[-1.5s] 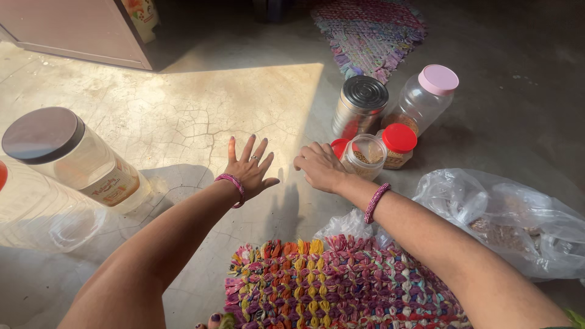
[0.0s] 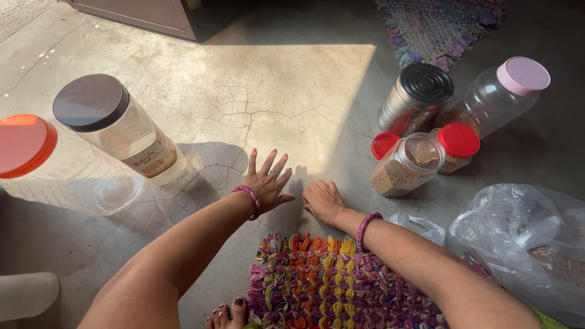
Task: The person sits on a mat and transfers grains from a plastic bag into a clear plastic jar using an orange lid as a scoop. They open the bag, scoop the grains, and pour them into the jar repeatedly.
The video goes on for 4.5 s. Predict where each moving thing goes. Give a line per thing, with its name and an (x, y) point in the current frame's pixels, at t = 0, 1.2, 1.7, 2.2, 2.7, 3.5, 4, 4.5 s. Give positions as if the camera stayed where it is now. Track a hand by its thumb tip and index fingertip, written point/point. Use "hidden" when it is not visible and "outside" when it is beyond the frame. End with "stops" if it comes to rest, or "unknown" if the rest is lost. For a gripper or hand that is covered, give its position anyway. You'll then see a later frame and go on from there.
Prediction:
tall clear jar of grains: (405, 167) (405, 167) (405, 167) (411, 169) (412, 162) (410, 166) (392, 177) (386, 186)
red jar lid: (385, 146) (385, 146) (385, 146) (385, 146) (385, 146) (351, 152) (353, 118) (392, 122)
left hand: (293, 197)/(289, 170) (363, 145)/(359, 104) (393, 158)/(391, 119) (378, 156)/(380, 130) (353, 159)/(378, 140) (340, 162)/(342, 164) (345, 128)/(350, 129) (381, 127)/(383, 122)
right hand: (305, 208)/(306, 203) (398, 133)/(401, 129) (444, 138)/(444, 129) (407, 174)/(413, 127) (401, 164)/(411, 124) (400, 165)/(409, 129) (381, 165)/(411, 124) (382, 166)/(405, 92)

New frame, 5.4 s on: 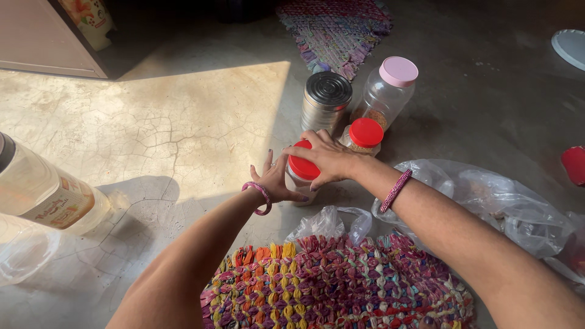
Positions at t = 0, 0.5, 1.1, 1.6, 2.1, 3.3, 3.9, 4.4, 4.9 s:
tall clear jar of grains: (302, 185) (308, 187) (323, 185) (325, 188) (320, 191) (314, 169) (338, 83) (340, 79) (339, 75)
red jar lid: (304, 159) (311, 161) (336, 164) (341, 170) (334, 178) (321, 143) (348, 42) (345, 41) (347, 36)
left hand: (306, 203)/(288, 151) (314, 195)/(299, 148) (332, 196)/(316, 149) (333, 200)/(323, 152) (317, 208)/(324, 154) (327, 174)/(305, 131) (357, 77)/(317, 35) (353, 73)/(318, 36) (320, 94)/(317, 60)
right hand: (316, 191)/(284, 152) (326, 183)/(290, 153) (337, 171)/(342, 129) (343, 159)/(364, 168) (338, 205)/(319, 180) (322, 170)/(325, 114) (318, 111)/(357, 64) (331, 97)/(368, 62) (338, 95)/(359, 66)

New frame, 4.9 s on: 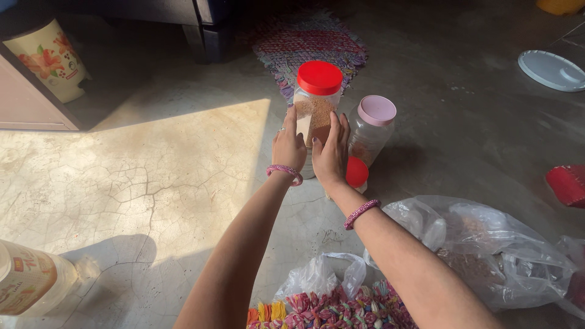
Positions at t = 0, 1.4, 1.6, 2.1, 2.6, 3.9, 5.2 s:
orange jar lid: hidden outside outside outside outside outside (134, 232)
left hand: (298, 139)/(290, 106) (241, 188)/(238, 139) (197, 210)/(184, 154) (32, 311)/outside outside outside outside/(37, 254)
right hand: (316, 140)/(334, 112) (280, 157)/(285, 114) (249, 164)/(251, 116) (108, 226)/(81, 165) outside outside (129, 259)/(62, 207)

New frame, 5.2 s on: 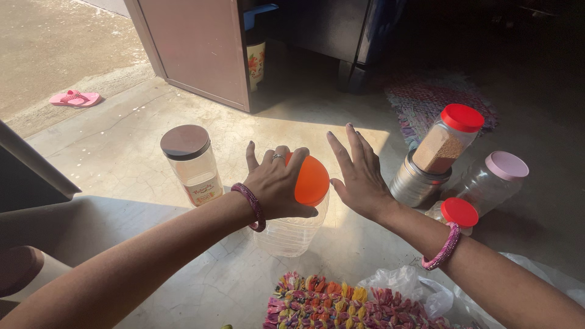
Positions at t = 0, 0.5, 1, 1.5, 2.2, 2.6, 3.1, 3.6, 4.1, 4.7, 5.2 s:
large empty clear plastic jar: (291, 222) (389, 220) (424, 224) (423, 226) (446, 231) (448, 232) (443, 234) (448, 236) (449, 233) (446, 222) (436, 212)
orange jar lid: (306, 179) (418, 185) (447, 196) (440, 196) (470, 216) (478, 228) (479, 239) (476, 239) (481, 235) (470, 238) (464, 220)
left hand: (310, 219)/(305, 156) (428, 221)/(428, 156) (458, 225)/(462, 168) (442, 223)/(436, 161) (456, 256)/(468, 192) (452, 257)/(469, 197) (436, 257)/(468, 204) (441, 259)/(469, 203) (439, 257)/(466, 201) (435, 250)/(454, 193) (430, 238)/(426, 179)
right hand: (332, 182)/(330, 135) (440, 220)/(438, 169) (462, 240)/(459, 186) (451, 224)/(462, 191) (464, 248)/(475, 190) (477, 255)/(483, 200) (484, 261)/(459, 252) (461, 241)/(488, 208) (493, 281)/(457, 258) (484, 264)/(454, 231) (466, 249)/(455, 214)

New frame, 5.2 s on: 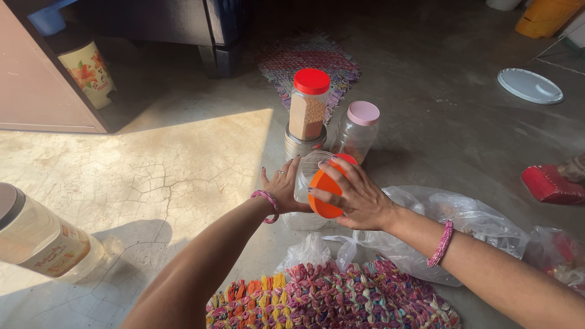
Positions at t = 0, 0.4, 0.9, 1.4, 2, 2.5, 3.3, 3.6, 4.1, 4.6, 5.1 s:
large empty clear plastic jar: (306, 190) (298, 194) (298, 194) (298, 194) (298, 194) (298, 194) (298, 194) (303, 192) (272, 178) (256, 181) (256, 181)
orange jar lid: (330, 189) (296, 171) (257, 195) (230, 237) (222, 243) stops
left hand: (313, 214)/(295, 157) (291, 218)/(277, 157) (237, 239)/(224, 182) (201, 276)/(208, 218) (195, 277)/(202, 226) (208, 252)/(206, 202) (282, 225)/(274, 166) (288, 218)/(292, 162) (263, 196)/(254, 151) (259, 196)/(246, 151) (291, 258)/(305, 216)
right hand: (337, 216)/(312, 192) (288, 202)/(290, 149) (253, 225)/(253, 177) (224, 260)/(240, 229) (231, 261)/(236, 229) (229, 238)/(218, 206) (307, 190)/(322, 137) (327, 213)/(327, 158) (287, 192)/(287, 150) (283, 195)/(290, 142) (307, 244)/(304, 203)

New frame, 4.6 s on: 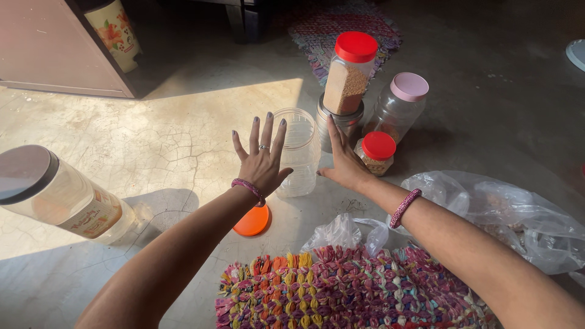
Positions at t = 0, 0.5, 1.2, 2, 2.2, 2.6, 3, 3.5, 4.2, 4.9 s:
small crumpled plastic bag: (346, 234) (346, 234) (356, 242) (356, 252) (357, 247) (347, 268) (367, 248) (402, 254) stops
multicolored woven mat: (349, 292) (349, 292) (356, 322) outside outside outside (377, 327) stops
large plastic bag of grains: (498, 219) (498, 219) (498, 219) (498, 219) (498, 219) (498, 219) (498, 219) (498, 219) (488, 233) (490, 226)
left hand: (292, 173)/(282, 123) (323, 239)/(342, 197) (328, 286)/(317, 251) (318, 284)/(330, 259) (318, 283)/(322, 278) (320, 296)/(321, 295) (328, 255)/(334, 231) (398, 229)/(413, 195) (451, 245)/(453, 226) (424, 218)/(416, 208)
right hand: (318, 174)/(331, 116) (339, 226)/(339, 183) (343, 252)/(341, 237) (342, 308)/(346, 291) (346, 285)/(340, 244) (356, 305)/(347, 275) (372, 276)/(367, 242) (433, 254)/(425, 219) (535, 229)/(528, 202) (513, 216)/(500, 197)

